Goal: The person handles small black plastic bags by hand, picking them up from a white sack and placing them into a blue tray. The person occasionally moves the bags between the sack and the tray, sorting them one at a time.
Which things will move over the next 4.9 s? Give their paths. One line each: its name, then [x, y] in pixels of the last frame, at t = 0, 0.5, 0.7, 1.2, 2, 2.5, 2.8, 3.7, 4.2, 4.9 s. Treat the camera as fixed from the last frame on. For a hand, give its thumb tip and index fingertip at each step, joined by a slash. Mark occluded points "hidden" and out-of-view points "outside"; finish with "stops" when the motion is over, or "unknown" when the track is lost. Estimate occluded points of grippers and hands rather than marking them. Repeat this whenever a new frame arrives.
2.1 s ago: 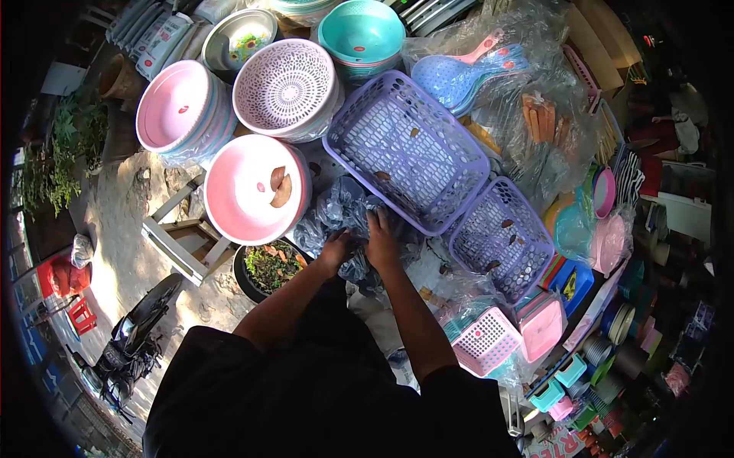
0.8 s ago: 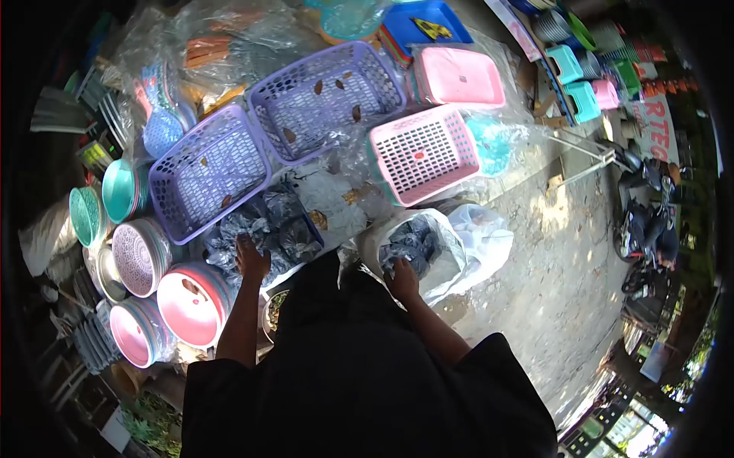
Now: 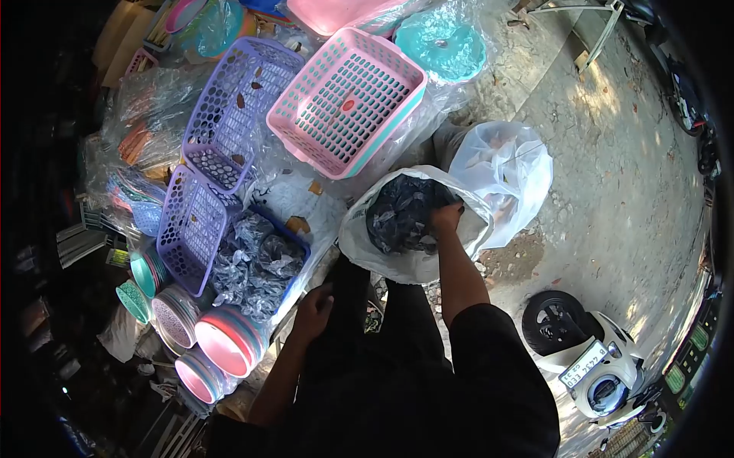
small black plastic bag bundle: hidden [433, 206] [425, 210] [345, 269] [354, 293] [358, 300] [360, 297] [454, 249] [446, 243] [254, 249]
left hand: [332, 300]/[329, 288] [337, 297]/[336, 284] [335, 294]/[334, 279] [297, 277]/[331, 252] [309, 281]/[336, 285] [316, 285]/[345, 289] [321, 284]/[347, 288] [329, 314]/[359, 281] [309, 301]/[318, 277] [227, 283]/[230, 274]
right hand: [436, 205]/[460, 199] [438, 218]/[446, 209] [429, 229]/[438, 216] [326, 356]/[341, 289] [335, 385]/[319, 371] [345, 386]/[337, 370] [344, 379]/[335, 357] [475, 252]/[442, 241] [451, 252]/[420, 245] [232, 265]/[225, 252]

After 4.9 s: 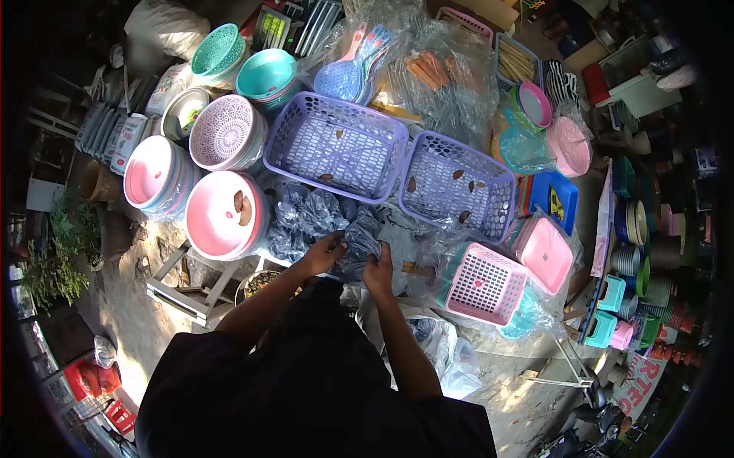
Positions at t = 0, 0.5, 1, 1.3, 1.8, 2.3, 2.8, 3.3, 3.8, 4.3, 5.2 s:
small black plastic bag bundle: [361, 244] [353, 223] [346, 223] [350, 222] [350, 222] hidden hidden hidden hidden hidden hidden
small black plastic bag bundle: hidden hidden hidden hidden hidden hidden hidden hidden [414, 324] [421, 334] [433, 383]
left hand: [347, 248]/[342, 236] [316, 226]/[319, 209] [324, 229]/[324, 198] [329, 233]/[333, 205] [339, 243]/[345, 216] [358, 299]/[369, 283] [361, 347]/[368, 336] [371, 341]/[374, 332] [361, 333]/[364, 324] [376, 331]/[381, 322] [434, 352]/[442, 366]
right hand: [371, 255]/[377, 241] [356, 224]/[361, 212] [345, 228]/[339, 206] [339, 231]/[344, 203] [372, 299]/[391, 287] [392, 360]/[399, 357] [382, 363]/[385, 357] [396, 340]/[400, 342] [420, 324]/[429, 324] [418, 341]/[421, 337] [425, 408]/[451, 409]

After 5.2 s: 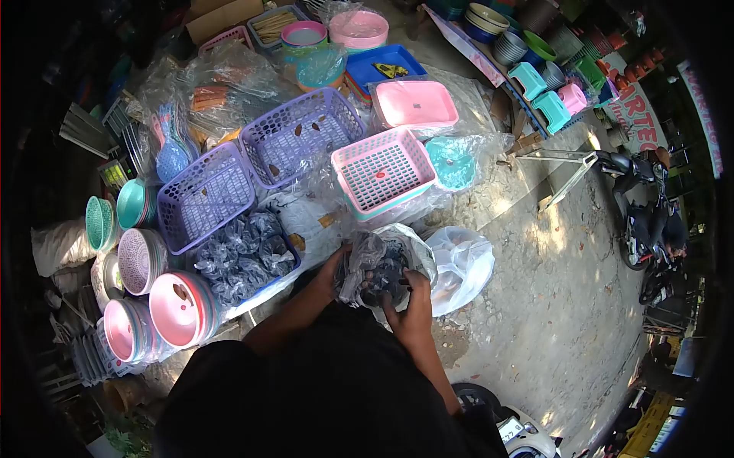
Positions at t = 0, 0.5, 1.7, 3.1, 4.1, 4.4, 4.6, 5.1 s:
small black plastic bag bundle: [372, 269] [363, 282] [430, 298] [268, 268] [242, 227] [242, 216] [255, 219] [247, 215]
left hand: [351, 246]/[372, 251] [339, 251]/[363, 258] [387, 288]/[409, 283] [258, 252]/[281, 252] [235, 254]/[234, 241] [237, 252]/[234, 239] stops
right hand: [387, 297]/[404, 273] [360, 320]/[374, 290] [450, 299]/[429, 284] [282, 263]/[272, 249] [260, 232]/[246, 221] [259, 232]/[246, 207] [264, 235]/[270, 205] [250, 237]/[261, 210]

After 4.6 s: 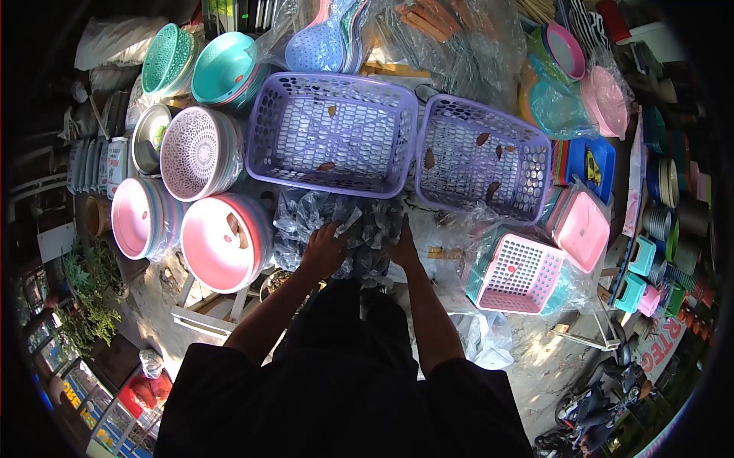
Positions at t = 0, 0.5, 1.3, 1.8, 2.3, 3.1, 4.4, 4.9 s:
small black plastic bag bundle: [384, 223] [383, 225] [408, 246] hidden hidden hidden hidden hidden
small black plastic bag bundle: hidden hidden hidden hidden [428, 327] [448, 340] [456, 418] [448, 426]
left hand: [344, 252]/[349, 234] [349, 258]/[355, 238] [393, 328]/[393, 320] [427, 355]/[436, 333] [417, 340]/[423, 330] [424, 345]/[432, 329] [476, 387]/[480, 399] [472, 394]/[469, 403]
right hand: [379, 241]/[406, 212] [367, 244]/[396, 216] [418, 347]/[422, 343] [427, 334]/[439, 341] [414, 332]/[437, 333] [428, 348]/[444, 344] [441, 436]/[474, 431] [436, 449]/[475, 442]

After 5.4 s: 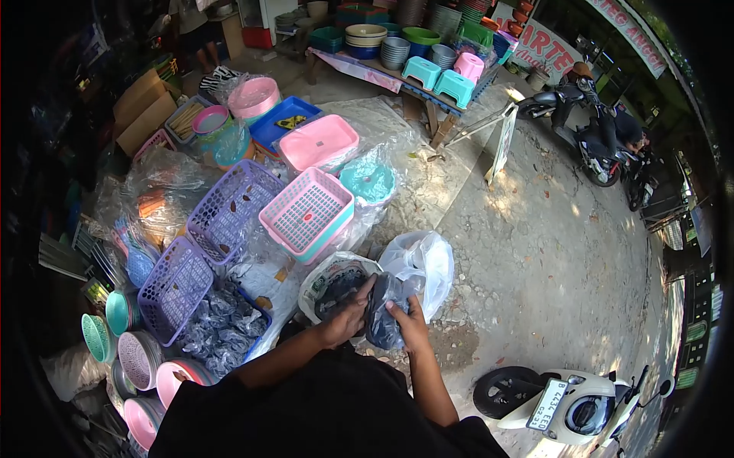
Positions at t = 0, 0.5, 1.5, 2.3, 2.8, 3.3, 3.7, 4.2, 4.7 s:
small black plastic bag bundle: [388, 310] [421, 314] [298, 321] [235, 372] [235, 364] [227, 365] stops
left hand: [363, 298]/[375, 279] [366, 304]/[373, 293] [270, 309]/[291, 298] [211, 360]/[216, 365] [227, 373]/[229, 378] [222, 363]/[226, 368] [219, 370]/[211, 362] [211, 361]/[195, 363] [252, 318]/[250, 314]
right hand: [388, 305]/[394, 289] [441, 312]/[425, 301] [282, 320]/[280, 308] [232, 329]/[226, 318] [224, 315]/[222, 305] [249, 311]/[247, 302] [287, 299]/[288, 291] [253, 297]/[257, 290] [348, 331]/[355, 327]

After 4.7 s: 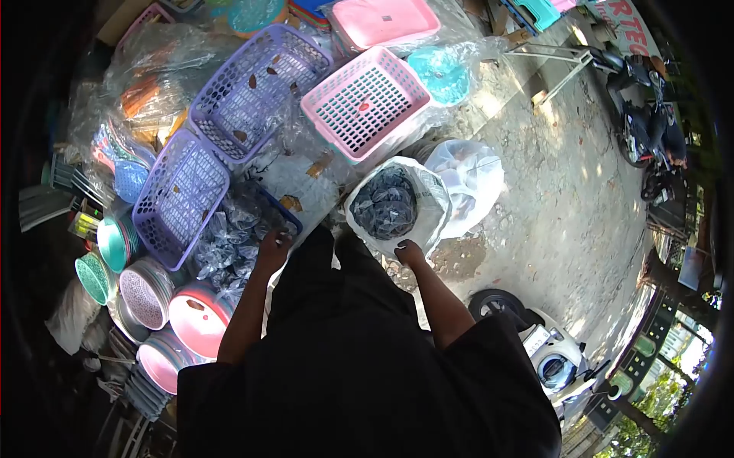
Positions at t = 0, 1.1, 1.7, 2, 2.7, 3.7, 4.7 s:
small black plastic bag bundle: hidden [368, 204] [379, 209] [395, 213] [279, 270] [327, 236] [276, 230]
left hand: [287, 238]/[284, 231] [347, 227]/[335, 215] [352, 226]/[338, 214] [352, 214]/[350, 206] [240, 237]/[272, 221] [261, 271]/[301, 225] [249, 236]/[263, 222]
right hand: [393, 249]/[399, 243] [360, 213]/[358, 204] [379, 228]/[384, 213] [398, 243]/[407, 221] [303, 305]/[287, 273] [327, 214]/[332, 186] [272, 235]/[273, 206]

